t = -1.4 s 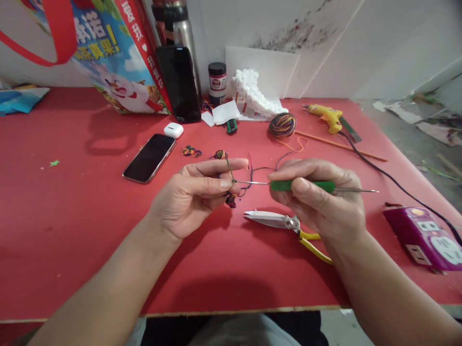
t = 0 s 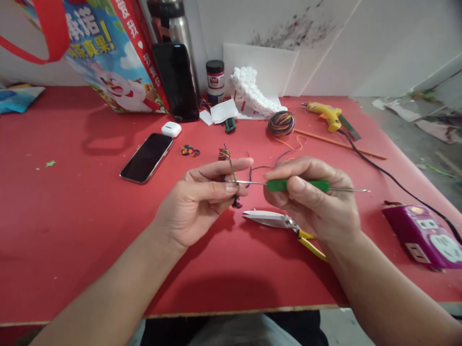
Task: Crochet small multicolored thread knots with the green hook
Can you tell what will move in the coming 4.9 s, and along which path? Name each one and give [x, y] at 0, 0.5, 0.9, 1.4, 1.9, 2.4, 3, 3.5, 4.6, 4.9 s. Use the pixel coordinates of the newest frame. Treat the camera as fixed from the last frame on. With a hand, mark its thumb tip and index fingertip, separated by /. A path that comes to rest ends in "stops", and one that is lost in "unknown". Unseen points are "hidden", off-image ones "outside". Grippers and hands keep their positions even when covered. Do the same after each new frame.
green-handled crochet hook: [297, 185] [287, 186] [287, 187] [272, 199] [291, 191] [301, 193] [300, 192] [291, 195] [303, 195] [292, 190]
multicolored crocheted thread chain: [236, 196] [239, 187] [235, 188] [239, 190] [223, 191] [222, 203] [222, 200] [225, 197] [220, 202] [233, 202]
left hand: [240, 191]/[246, 164] [242, 178]/[246, 155] [246, 171]/[244, 150] [249, 174]/[244, 156] [229, 179]/[236, 156] [227, 193]/[243, 169] [226, 190]/[241, 168] [232, 185]/[241, 156] [223, 189]/[241, 163] [243, 190]/[250, 162]
right hand: [287, 180]/[275, 177] [275, 178]/[261, 174] [274, 179]/[261, 174] [250, 196]/[244, 178] [268, 189]/[258, 181] [276, 189]/[267, 185] [274, 188]/[265, 185] [266, 189]/[256, 184] [278, 189]/[269, 186] [280, 183]/[268, 178]

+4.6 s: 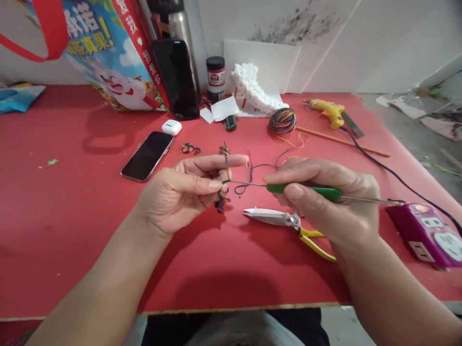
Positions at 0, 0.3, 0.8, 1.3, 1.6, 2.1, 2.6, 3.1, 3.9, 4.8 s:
green-handled crochet hook: [304, 191] [293, 187] [290, 184] [277, 194] [280, 197] [301, 193] [297, 189] [296, 185] [279, 197] [295, 189]
multicolored crocheted thread chain: [221, 199] [233, 200] [234, 194] [238, 187] [228, 194] [219, 199] [232, 198] [237, 184] [238, 171] [232, 195]
left hand: [223, 186]/[242, 160] [243, 187]/[251, 159] [246, 174]/[248, 153] [249, 169]/[244, 147] [236, 174]/[236, 147] [222, 185]/[239, 159] [245, 188]/[249, 160] [247, 171]/[245, 154] [247, 170]/[237, 146] [244, 187]/[248, 159]
right hand: [279, 186]/[270, 183] [281, 179]/[269, 175] [277, 174]/[266, 171] [258, 187]/[249, 172] [259, 197]/[249, 179] [279, 190]/[265, 184] [285, 183]/[267, 178] [282, 176]/[265, 171] [259, 187]/[246, 175] [280, 182]/[268, 176]

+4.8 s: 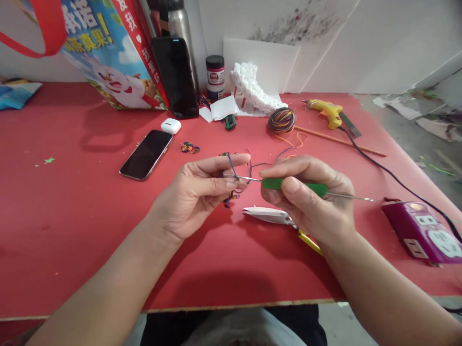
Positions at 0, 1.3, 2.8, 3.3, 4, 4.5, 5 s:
green-handled crochet hook: [295, 186] [282, 194] [288, 185] [281, 188] [284, 191] [301, 185] [289, 182]
multicolored crocheted thread chain: [232, 193] [225, 190] [243, 185] [237, 172] [222, 188] [220, 196] [237, 189]
left hand: [244, 185]/[248, 158] [240, 169]/[236, 146] [250, 172]/[251, 155] [247, 168]/[238, 146] [227, 173]/[232, 148] [227, 181]/[237, 156] [250, 179]/[249, 152]
right hand: [280, 180]/[268, 174] [261, 192]/[248, 177] [273, 172]/[260, 170] [263, 178]/[254, 170] [263, 187]/[249, 176] [284, 179]/[272, 175] [278, 172]/[266, 170]

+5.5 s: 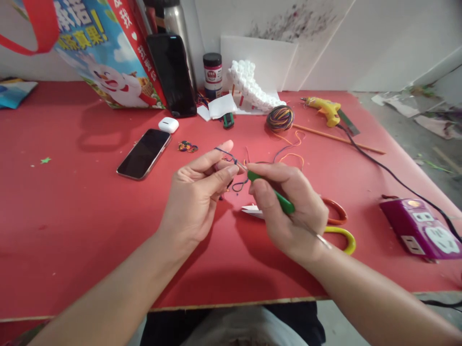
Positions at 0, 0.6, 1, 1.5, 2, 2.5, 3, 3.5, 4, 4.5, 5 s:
green-handled crochet hook: [273, 191] [288, 188] [286, 183] [274, 181] [262, 182] [261, 180] [286, 164] [283, 164] [283, 168] [269, 178] [267, 177]
multicolored crocheted thread chain: [232, 174] [221, 186] [229, 192] [234, 194] [231, 203] [230, 200] [250, 181] [248, 177] [245, 179] [230, 165] [234, 161]
left hand: [243, 166]/[236, 145] [222, 171]/[229, 150] [237, 177]/[240, 154] [243, 175]/[243, 161] [227, 171]/[233, 153] [235, 166]/[234, 153] [258, 176]/[254, 174] [261, 175]/[249, 185] [254, 168]/[244, 181] [233, 153]/[228, 162] [238, 156]/[232, 165]
right hand: [256, 183]/[246, 170] [269, 183]/[256, 174] [277, 175]/[261, 172] [262, 173]/[249, 164] [240, 182]/[229, 171] [229, 196]/[234, 165] [268, 159]/[256, 142] [266, 161]/[251, 140] [267, 167]/[253, 146] [250, 174]/[235, 158] [254, 172]/[237, 153]

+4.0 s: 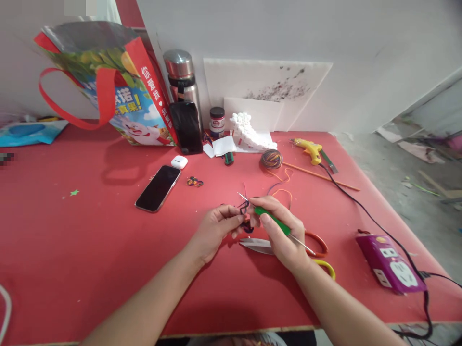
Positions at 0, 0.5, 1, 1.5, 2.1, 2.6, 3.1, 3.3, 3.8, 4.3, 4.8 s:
green-handled crochet hook: [273, 220] [264, 225] [262, 224] [260, 223] [262, 210] [268, 210] stops
multicolored crocheted thread chain: [246, 221] [235, 211] [238, 208] [236, 209] [242, 205] [247, 219] [247, 217] stops
left hand: [253, 216]/[245, 221] [237, 203]/[233, 207] [241, 207]/[236, 210] [241, 205]/[236, 209] [244, 208]/[240, 207] [232, 210]/[240, 200] [236, 209]/[234, 214] [237, 206]/[232, 211] [239, 204]/[233, 206] [242, 209]/[231, 193] [239, 206]/[239, 205]
right hand: [262, 216]/[251, 202] [250, 218]/[239, 208] [253, 217]/[240, 204] [246, 218]/[236, 206] [245, 207]/[244, 202] [246, 209]/[241, 209] [248, 208]/[244, 208] [249, 204]/[247, 207] stops

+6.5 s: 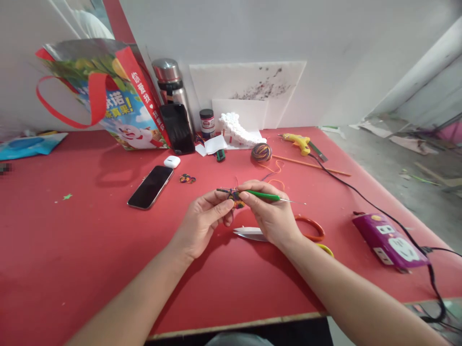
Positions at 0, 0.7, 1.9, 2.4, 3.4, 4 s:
green-handled crochet hook: [263, 195] [274, 208] [266, 203] [260, 205] stops
multicolored crocheted thread chain: [235, 197] [232, 200] [230, 212] [225, 210] [227, 207] [230, 210]
left hand: [239, 203]/[236, 199] [225, 194]/[234, 206] [229, 198]/[233, 192] [232, 203]/[229, 193] [231, 199]/[231, 197] [233, 198]/[236, 207]
right hand: [241, 195]/[242, 190] [246, 202]/[241, 198] [244, 202]/[244, 197] [245, 201]/[236, 196] [248, 199]/[238, 195] [245, 203]/[238, 199]

